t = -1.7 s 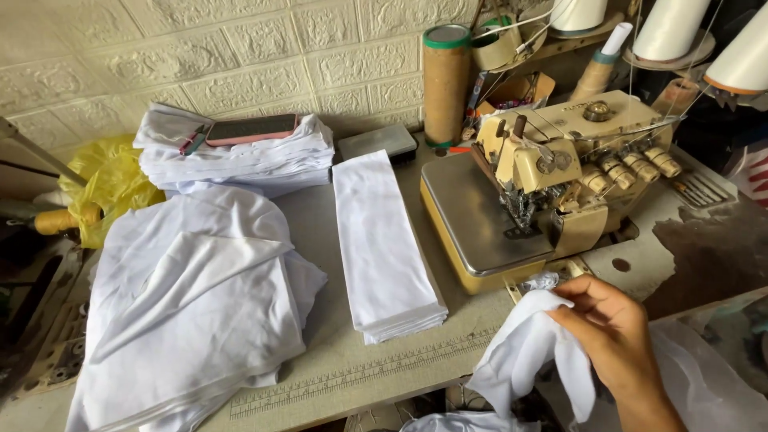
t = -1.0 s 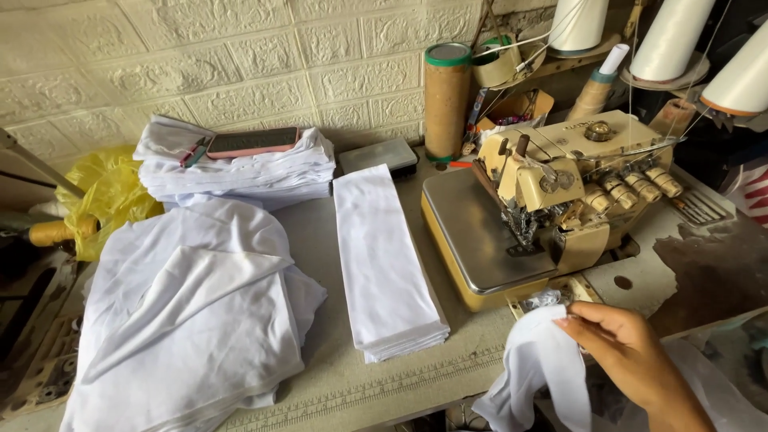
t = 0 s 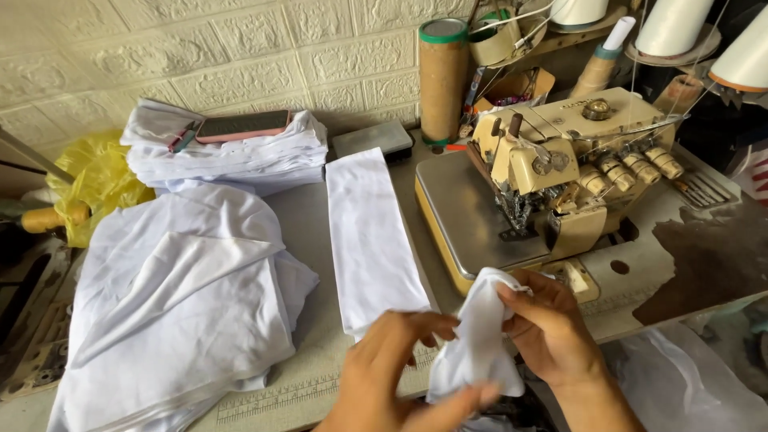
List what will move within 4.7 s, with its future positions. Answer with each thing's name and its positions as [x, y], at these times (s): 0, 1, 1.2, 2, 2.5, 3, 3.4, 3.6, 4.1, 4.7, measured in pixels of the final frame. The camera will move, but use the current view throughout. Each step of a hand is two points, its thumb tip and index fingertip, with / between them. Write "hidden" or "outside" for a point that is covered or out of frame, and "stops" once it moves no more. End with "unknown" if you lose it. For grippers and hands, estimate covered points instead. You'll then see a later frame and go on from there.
white fabric piece: [478, 342] [475, 284] [493, 277] [480, 271] [481, 245] [502, 300] [519, 311] [541, 336] [492, 314] [471, 282]
left hand: outside/[449, 374] [484, 207]/[476, 200] [518, 259]/[500, 220] [544, 247]/[498, 192] [476, 253]/[478, 242] [475, 338]/[448, 291] [518, 355]/[466, 297] [484, 369]/[474, 345] [383, 325]/[384, 313] [371, 293]/[378, 312]
right hand: [505, 294]/[506, 295] [527, 278]/[543, 248] [526, 280]/[528, 244] [552, 253]/[563, 234] [535, 241]/[522, 239] [565, 345]/[561, 359] [608, 316]/[569, 300] [617, 379]/[599, 388] [611, 397]/[569, 360] [554, 347]/[541, 313]

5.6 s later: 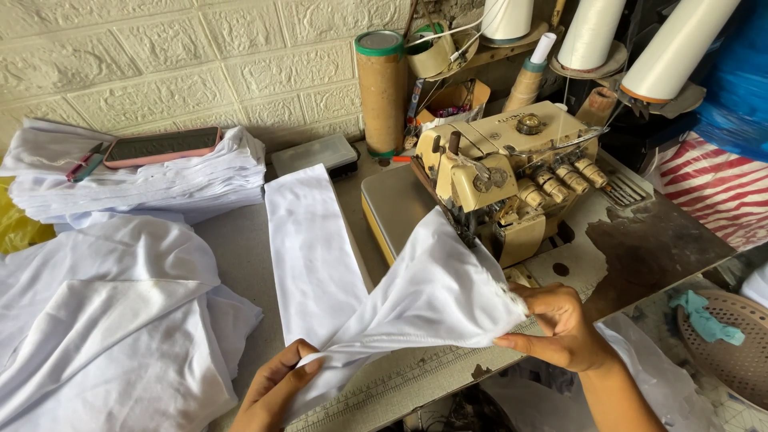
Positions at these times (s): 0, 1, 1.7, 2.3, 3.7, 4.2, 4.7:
white fabric piece: [420, 300] [371, 316] outside outside hidden hidden hidden
white fabric piece: [314, 254] [314, 254] [314, 254] [314, 254] [312, 270] [300, 282] [314, 266]
left hand: [316, 361]/[320, 378] [320, 411]/[288, 426] outside [360, 366]/[360, 339] [337, 346]/[345, 341] [210, 351]/[207, 333] [360, 344]/[357, 343]
right hand: [498, 344]/[497, 331] [414, 317]/[409, 299] outside outside [370, 350]/[354, 343] [381, 346]/[368, 334] [389, 338]/[374, 329]

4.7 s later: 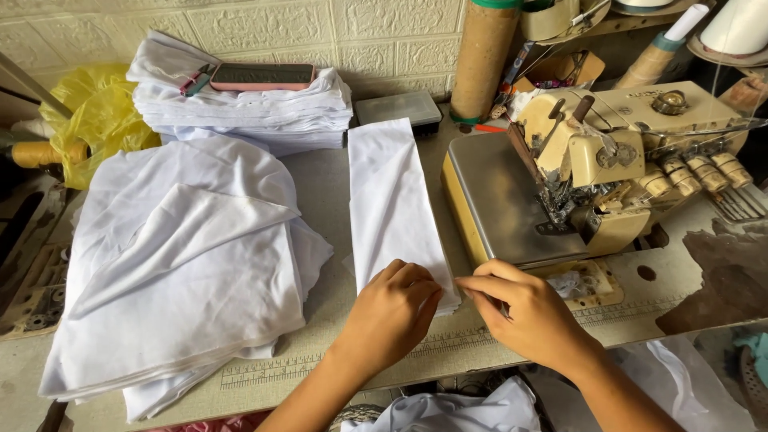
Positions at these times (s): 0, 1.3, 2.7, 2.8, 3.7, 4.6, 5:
white fabric piece: [394, 214] [390, 212] [395, 216] [396, 218] [549, 238] [481, 295] [442, 285]
left hand: [441, 292]/[436, 292] [440, 294]/[443, 289] [364, 319]/[374, 299] [361, 323]/[371, 299] [567, 254]/[540, 195] [490, 257]/[493, 230] [567, 276]/[561, 232]
right hand: [470, 293]/[456, 281] [463, 305]/[451, 289] [437, 237]/[427, 229] [440, 236]/[429, 227] [690, 153]/[688, 121] [563, 236]/[563, 236] [589, 248]/[577, 228]

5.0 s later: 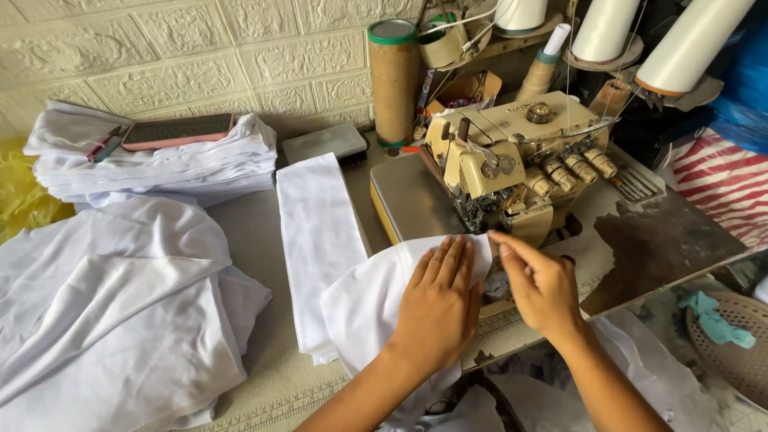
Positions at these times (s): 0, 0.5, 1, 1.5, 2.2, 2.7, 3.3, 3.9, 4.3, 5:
white fabric piece: [384, 312] [393, 313] [394, 313] [465, 320] [482, 347] [486, 333] [456, 285] [452, 303] [509, 320] [563, 325]
left hand: [483, 287]/[472, 245] [491, 277]/[467, 236] [496, 281]/[467, 236] [434, 325]/[415, 329] [486, 387]/[489, 379] [486, 403]/[484, 389] [475, 326]/[472, 305] [477, 355]/[473, 335] [506, 364]/[496, 344] [467, 320]/[472, 320]
right hand: [499, 256]/[487, 239] [489, 307]/[475, 297] [497, 311]/[487, 284] [516, 364]/[505, 356] [541, 368]/[532, 359] [549, 368]/[545, 373] [519, 275]/[512, 279] [498, 273]/[476, 259] [514, 236]/[505, 251] [613, 246]/[589, 239]

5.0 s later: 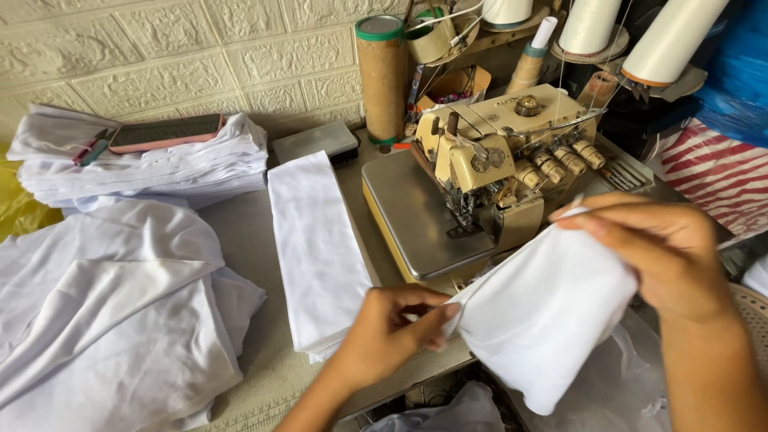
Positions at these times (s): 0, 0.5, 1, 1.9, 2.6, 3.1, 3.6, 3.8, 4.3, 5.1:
white fabric piece: [546, 312] [494, 330] [332, 358] [366, 365] [406, 366] [422, 321] [392, 312] stops
left hand: [453, 311]/[458, 310] [323, 304]/[338, 306] [322, 312]/[322, 273] [222, 333]/[226, 360] [264, 354]/[266, 374] [413, 279]/[396, 261] [469, 276]/[458, 235] [469, 265]/[456, 226] [484, 276]/[464, 230] [481, 266]/[456, 223]
right hand: [592, 234]/[569, 227] [630, 248]/[600, 235] [394, 329]/[356, 298] [508, 293]/[504, 276] [538, 302]/[535, 287] [476, 250]/[477, 242] [488, 252]/[477, 234] [500, 253]/[493, 246] [495, 283]/[491, 236] [495, 313]/[491, 314]

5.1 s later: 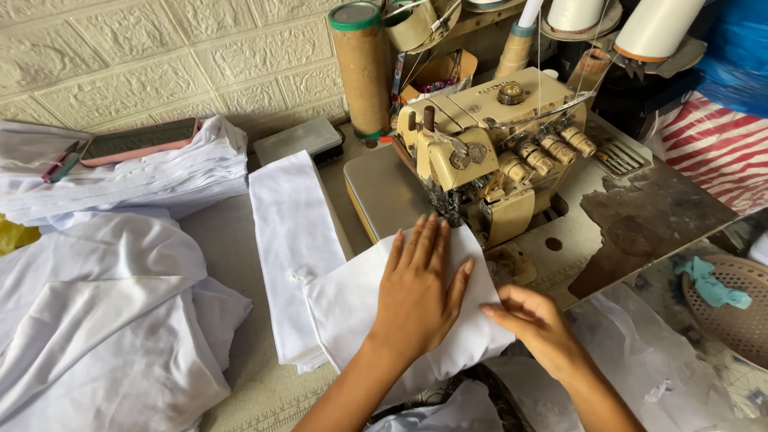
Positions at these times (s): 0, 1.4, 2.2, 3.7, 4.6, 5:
white fabric piece: [384, 312] [470, 340] [404, 267] [464, 350] [437, 351] [438, 354]
left hand: [469, 267]/[442, 222] outside/[448, 379] [410, 285]/[400, 278] [411, 347]/[385, 381] [404, 340]/[390, 291] [406, 343]/[409, 343]
right hand: [488, 311]/[484, 313] [536, 368]/[537, 369] [473, 234]/[470, 237] [505, 249]/[488, 249] [456, 344]/[458, 335] [474, 321]/[462, 317]

